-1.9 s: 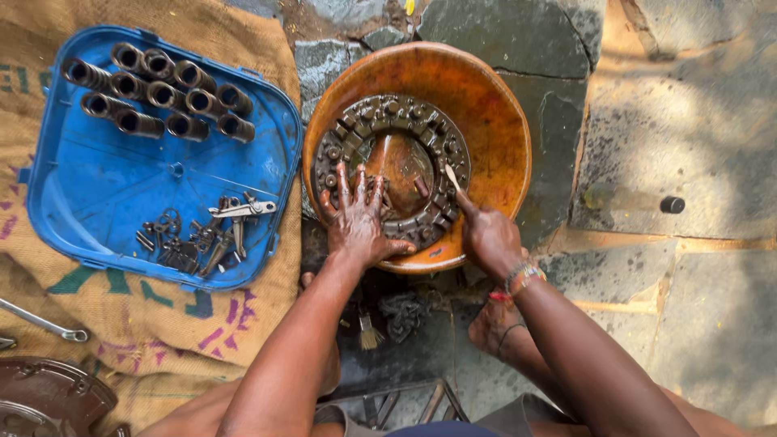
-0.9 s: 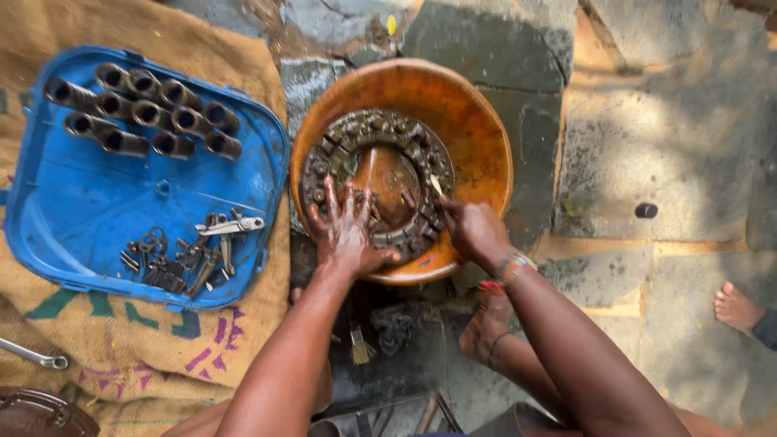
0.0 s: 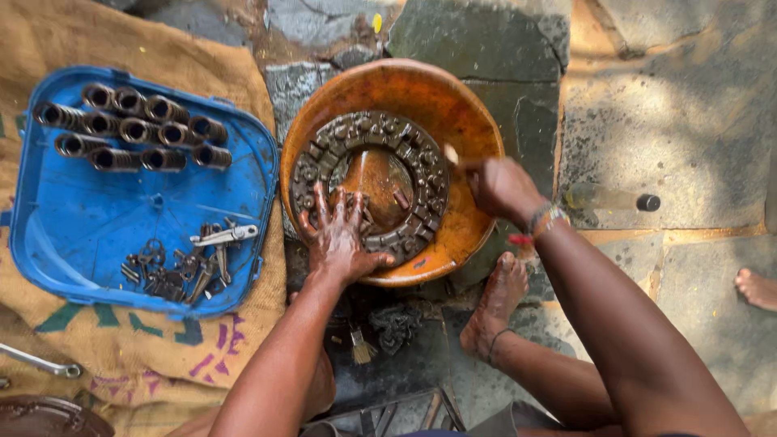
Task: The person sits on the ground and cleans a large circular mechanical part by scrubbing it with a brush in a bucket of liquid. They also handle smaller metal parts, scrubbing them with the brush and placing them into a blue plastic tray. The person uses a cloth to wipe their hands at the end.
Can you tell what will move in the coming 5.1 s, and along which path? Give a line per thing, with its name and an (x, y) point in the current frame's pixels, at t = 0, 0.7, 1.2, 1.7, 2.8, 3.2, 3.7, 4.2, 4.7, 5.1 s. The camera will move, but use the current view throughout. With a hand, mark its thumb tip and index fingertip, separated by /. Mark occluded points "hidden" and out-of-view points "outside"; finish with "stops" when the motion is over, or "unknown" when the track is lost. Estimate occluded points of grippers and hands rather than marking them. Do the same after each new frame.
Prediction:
cream toothbrush: (459, 161) (405, 169) (434, 163) (451, 183) (432, 130) (434, 152) (448, 181) (460, 161) (447, 185) (448, 202)
left hand: (391, 264)/(359, 193) (395, 259)/(360, 186) (392, 257)/(359, 187) (391, 256)/(358, 183) (384, 249)/(348, 172) (389, 259)/(357, 187) stops
right hand: (470, 182)/(459, 169) (427, 176)/(430, 194) (451, 186)/(439, 172) (463, 196)/(453, 192) (453, 146)/(453, 157) (456, 166)/(448, 164) (472, 188)/(470, 197) (480, 178)/(480, 200) (456, 211)/(448, 201) (463, 216)/(443, 203)

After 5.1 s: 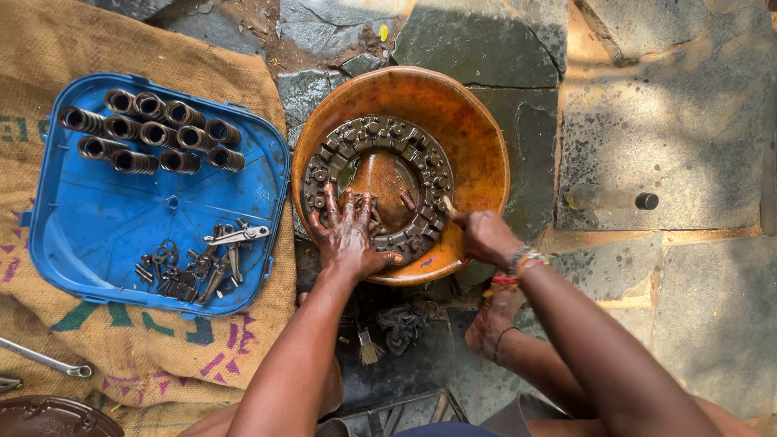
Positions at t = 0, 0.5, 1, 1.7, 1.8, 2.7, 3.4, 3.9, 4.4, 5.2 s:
cream toothbrush: (450, 208) (436, 206) (410, 171) (430, 158) (437, 175) (437, 220) (455, 179) (457, 219) (462, 182) (459, 189)
right hand: (466, 220)/(445, 209) (453, 225)/(445, 224) (425, 189)/(419, 192) (445, 181)/(449, 186) (441, 185)/(450, 204) (450, 232)/(449, 231) (469, 193)/(458, 185) (470, 230)/(458, 215) (474, 218)/(471, 212) (471, 211)/(467, 209)

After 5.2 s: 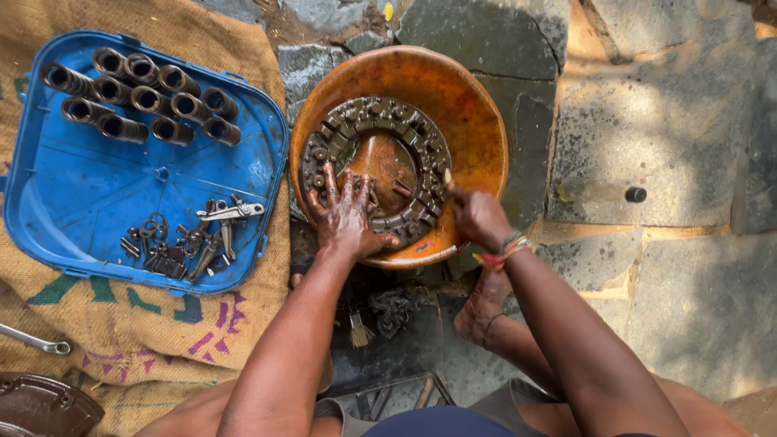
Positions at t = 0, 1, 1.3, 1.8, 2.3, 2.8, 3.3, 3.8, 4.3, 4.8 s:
cream toothbrush: (449, 182) (442, 175) (437, 193) (432, 201) (448, 194) (457, 215) (463, 177) (409, 166) (441, 189) (457, 197)
right hand: (460, 203)/(455, 202) (452, 202)/(449, 204) (457, 213)/(442, 202) (463, 208)/(442, 204) (459, 214)/(455, 210) (466, 221)/(460, 216) (468, 192)/(466, 186) (422, 176)/(417, 187) (454, 197)/(444, 202) (482, 204)/(461, 200)

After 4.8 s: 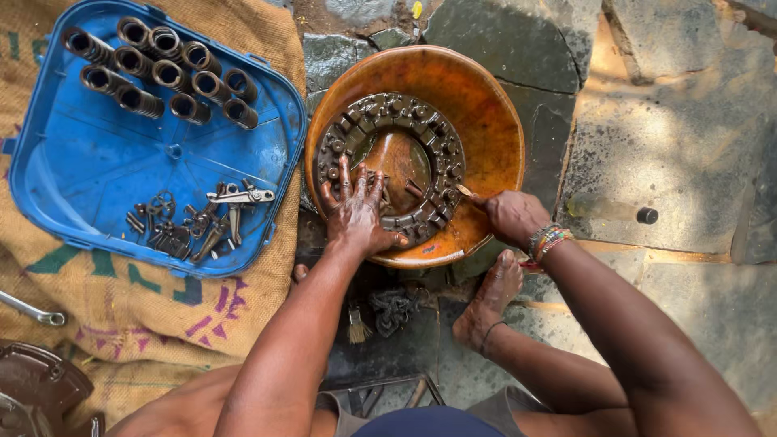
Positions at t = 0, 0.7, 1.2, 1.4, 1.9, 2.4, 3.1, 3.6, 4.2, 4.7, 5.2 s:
cream toothbrush: (470, 195) (454, 189) (469, 203) (456, 206) (463, 211) (428, 152) (452, 195) (460, 209) (425, 149) (441, 198) (442, 197)
right hand: (496, 205)/(473, 199) (465, 208)/(454, 199) (493, 216)/(476, 209) (478, 224)/(479, 227) (484, 214)/(471, 214) (446, 178)/(430, 163) (485, 223)/(466, 213) (475, 222)/(461, 209) (443, 166)/(424, 152) (455, 221)/(449, 213) (463, 213)/(450, 208)

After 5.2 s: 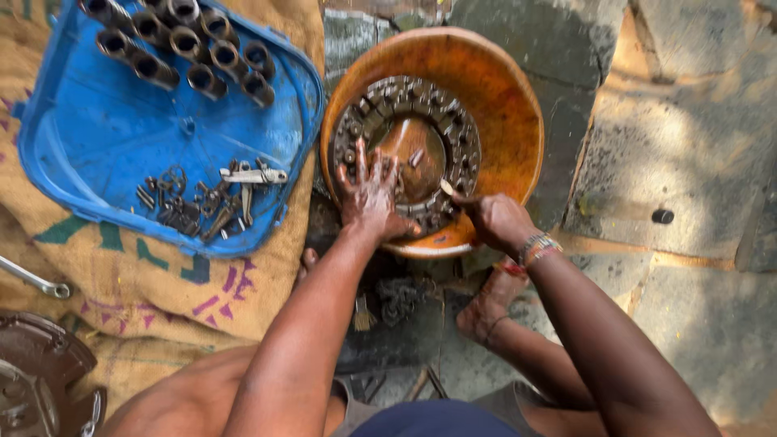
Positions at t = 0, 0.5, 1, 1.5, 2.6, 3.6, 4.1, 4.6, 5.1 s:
cream toothbrush: (452, 192) (477, 212) (437, 138) (441, 214) (440, 210) (456, 183) (445, 197) (442, 198) (446, 191)
right hand: (473, 209)/(460, 204) (490, 222)/(493, 221) (445, 165)/(433, 154) (449, 244)/(439, 217) (461, 248)/(444, 223) (456, 220)/(457, 221) (453, 219)/(444, 211) (452, 221)/(443, 215) (454, 220)/(444, 218)

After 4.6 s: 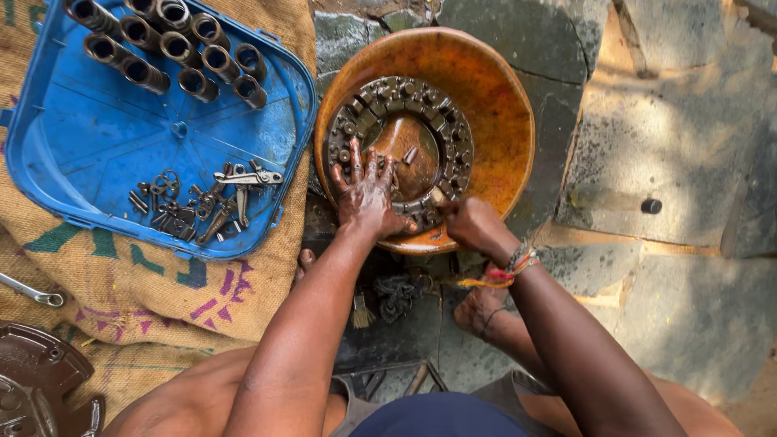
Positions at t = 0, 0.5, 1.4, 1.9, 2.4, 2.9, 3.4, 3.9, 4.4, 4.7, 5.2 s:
cream toothbrush: (441, 199) (445, 192) (437, 146) (435, 208) (436, 230) (431, 214) (458, 202) (429, 169) (332, 144) (322, 143) (319, 150)
small oily brown rag: hidden hidden hidden hidden hidden (379, 155) (383, 154) (388, 168) (371, 178) (370, 175) (361, 182)
left hand: (414, 231)/(387, 153) (414, 232)/(388, 155) (414, 235)/(390, 154) (411, 230)/(387, 152) (406, 236)/(380, 159) (396, 213)/(381, 150) (361, 173)/(368, 173) (414, 170)/(400, 174) (349, 147)/(347, 149) (340, 150)/(337, 148) (337, 154)/(333, 155)
right hand: (450, 221)/(442, 215) (452, 221)/(443, 218) (447, 168)/(437, 163) (448, 237)/(440, 222) (448, 253)/(434, 231) (436, 245)/(425, 227) (461, 223)/(460, 214) (434, 196)/(432, 187) (377, 162)/(370, 154) (368, 175)/(372, 182) (348, 168)/(349, 170)

